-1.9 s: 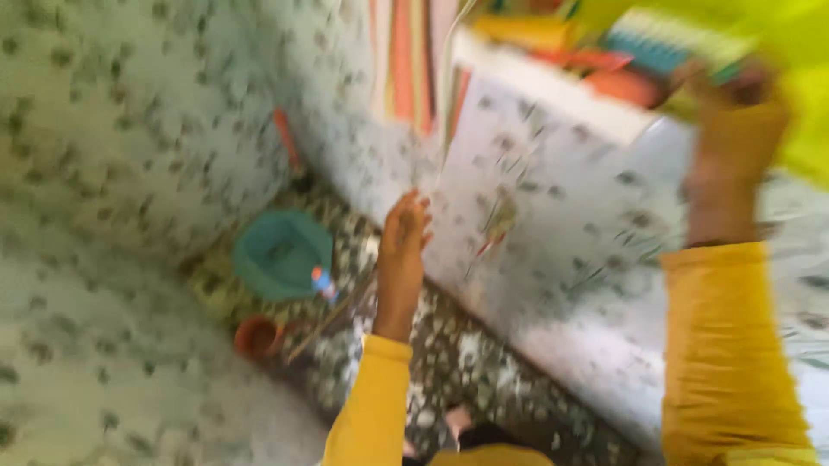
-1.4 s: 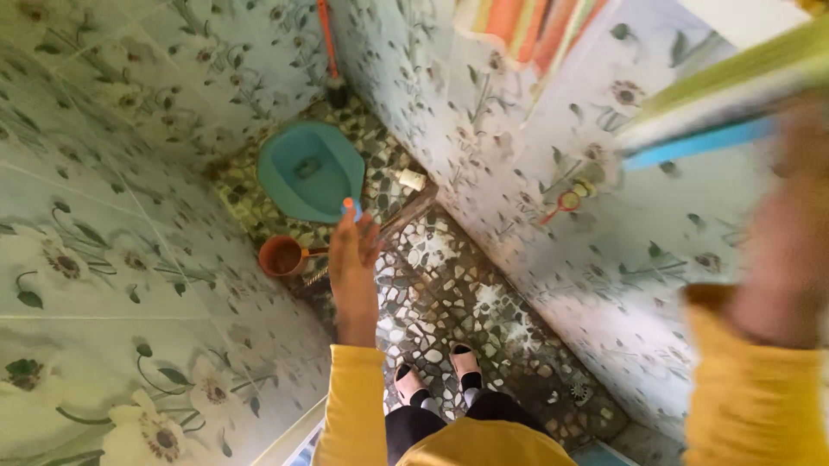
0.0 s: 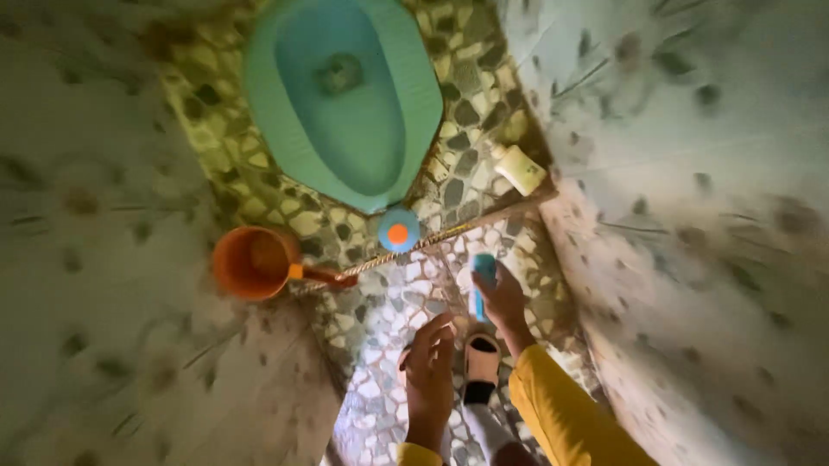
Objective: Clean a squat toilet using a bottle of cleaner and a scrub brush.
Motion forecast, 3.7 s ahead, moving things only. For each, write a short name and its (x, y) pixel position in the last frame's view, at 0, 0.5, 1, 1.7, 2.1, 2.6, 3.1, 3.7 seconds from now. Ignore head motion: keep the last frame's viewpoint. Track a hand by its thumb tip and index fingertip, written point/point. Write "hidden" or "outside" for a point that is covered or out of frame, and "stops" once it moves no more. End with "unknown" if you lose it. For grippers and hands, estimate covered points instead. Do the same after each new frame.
blue scrub brush: (482, 283) (443, 204) (448, 211) (435, 238) (442, 197) (443, 175) (435, 203) (442, 215)
blue cleaner bottle: (398, 228) (398, 228) (398, 228) (398, 228) (398, 228) (375, 250) stops
orange bottle cap: (398, 234) (398, 234) (398, 234) (398, 234) (398, 234) (372, 252) (368, 250) (365, 255)
left hand: (449, 339)/(447, 323) (454, 320)/(453, 309) (450, 309)/(449, 301) (442, 310)/(434, 301) (436, 269)/(379, 253) (401, 255)/(358, 250) (397, 255)/(354, 243) (397, 258)/(355, 243)
right hand: (478, 279)/(485, 268) (445, 212)/(448, 191) (456, 207)/(461, 180) (452, 208)/(454, 193) (456, 219)/(454, 211) (438, 190)/(444, 172) (428, 217)/(441, 192) (434, 227)/(445, 202)

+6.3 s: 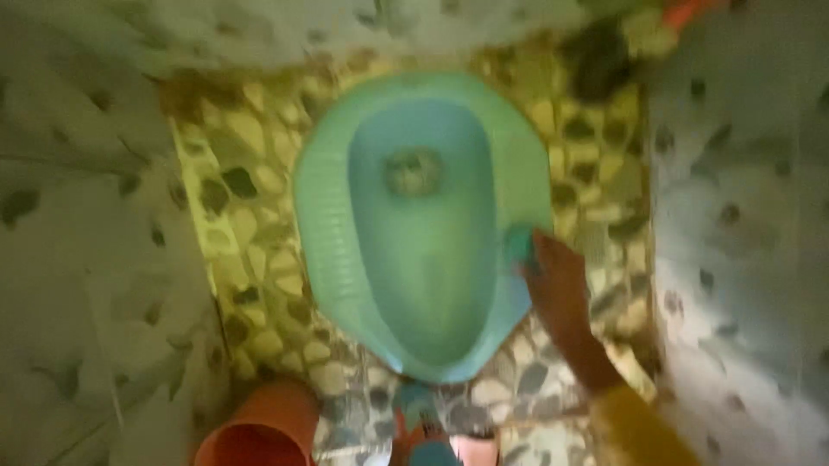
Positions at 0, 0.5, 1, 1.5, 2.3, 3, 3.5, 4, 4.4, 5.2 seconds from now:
blue scrub brush: (521, 246) (502, 255) (476, 291) (549, 353) (547, 421) stops
blue cleaner bottle: hidden hidden (421, 452) (414, 449) outside outside outside outside (375, 436) (359, 405)
orange bottle cap: hidden hidden outside outside outside outside outside outside (478, 393) (403, 423)
right hand: (523, 262)/(541, 228) (499, 277)/(513, 237) (484, 304)/(488, 279) (529, 346)/(564, 330) outside outside outside outside (479, 376)/(477, 366) (361, 455)/(394, 395)

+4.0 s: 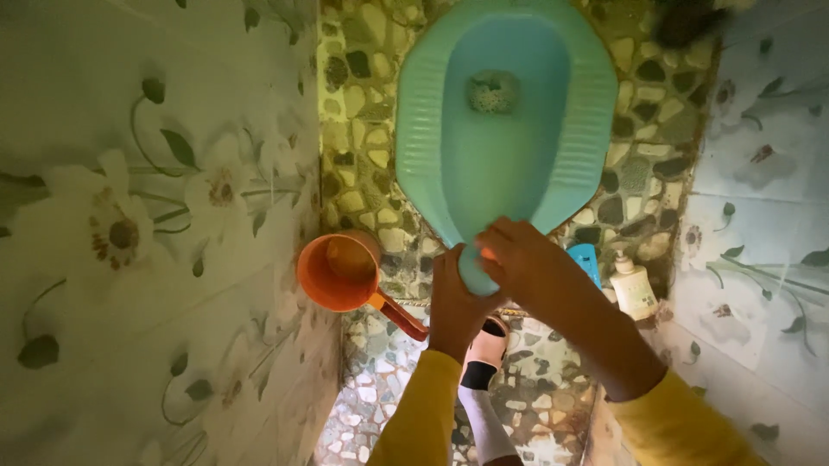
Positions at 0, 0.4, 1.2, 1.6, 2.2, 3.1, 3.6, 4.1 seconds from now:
blue cleaner bottle: (474, 272) (463, 254) (443, 251) (435, 246) (431, 233) (439, 249) (523, 259) (556, 255)
orange bottle cap: (487, 249) (535, 245) (469, 273) (463, 265) (457, 250) (465, 269) hidden hidden
left hand: (507, 295)/(466, 245) (487, 264)/(450, 226) (460, 243)/(427, 218) (448, 231)/(422, 212) (445, 209)/(421, 207) (455, 240)/(430, 224) (541, 270)/(509, 234) (577, 278)/(552, 232)
right hand: (480, 264)/(481, 243) (540, 228)/(535, 232) (436, 287)/(464, 256) (429, 279)/(457, 250) (427, 261)/(454, 235) (438, 280)/(459, 251) (501, 284)/(521, 271) (534, 268)/(549, 264)

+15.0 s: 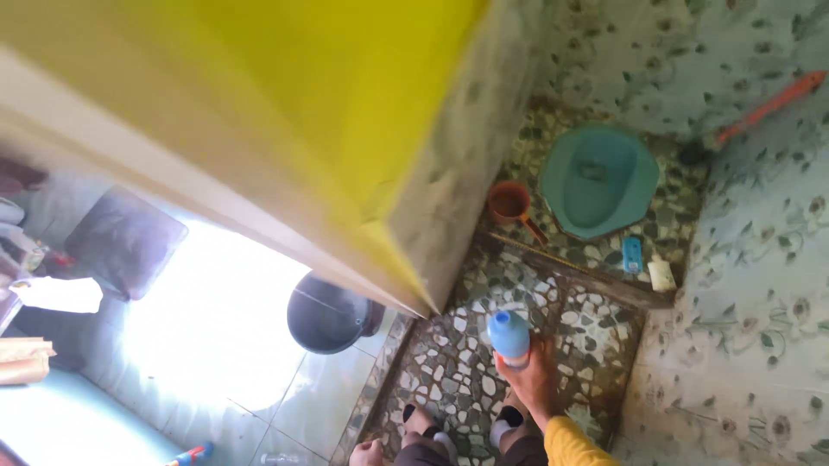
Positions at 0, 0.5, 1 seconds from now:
blue cleaner bottle: (510, 340) (398, 380) (331, 385)
right hand: (498, 355)/(525, 336) (390, 400)/(403, 364) (329, 400)/(323, 367)

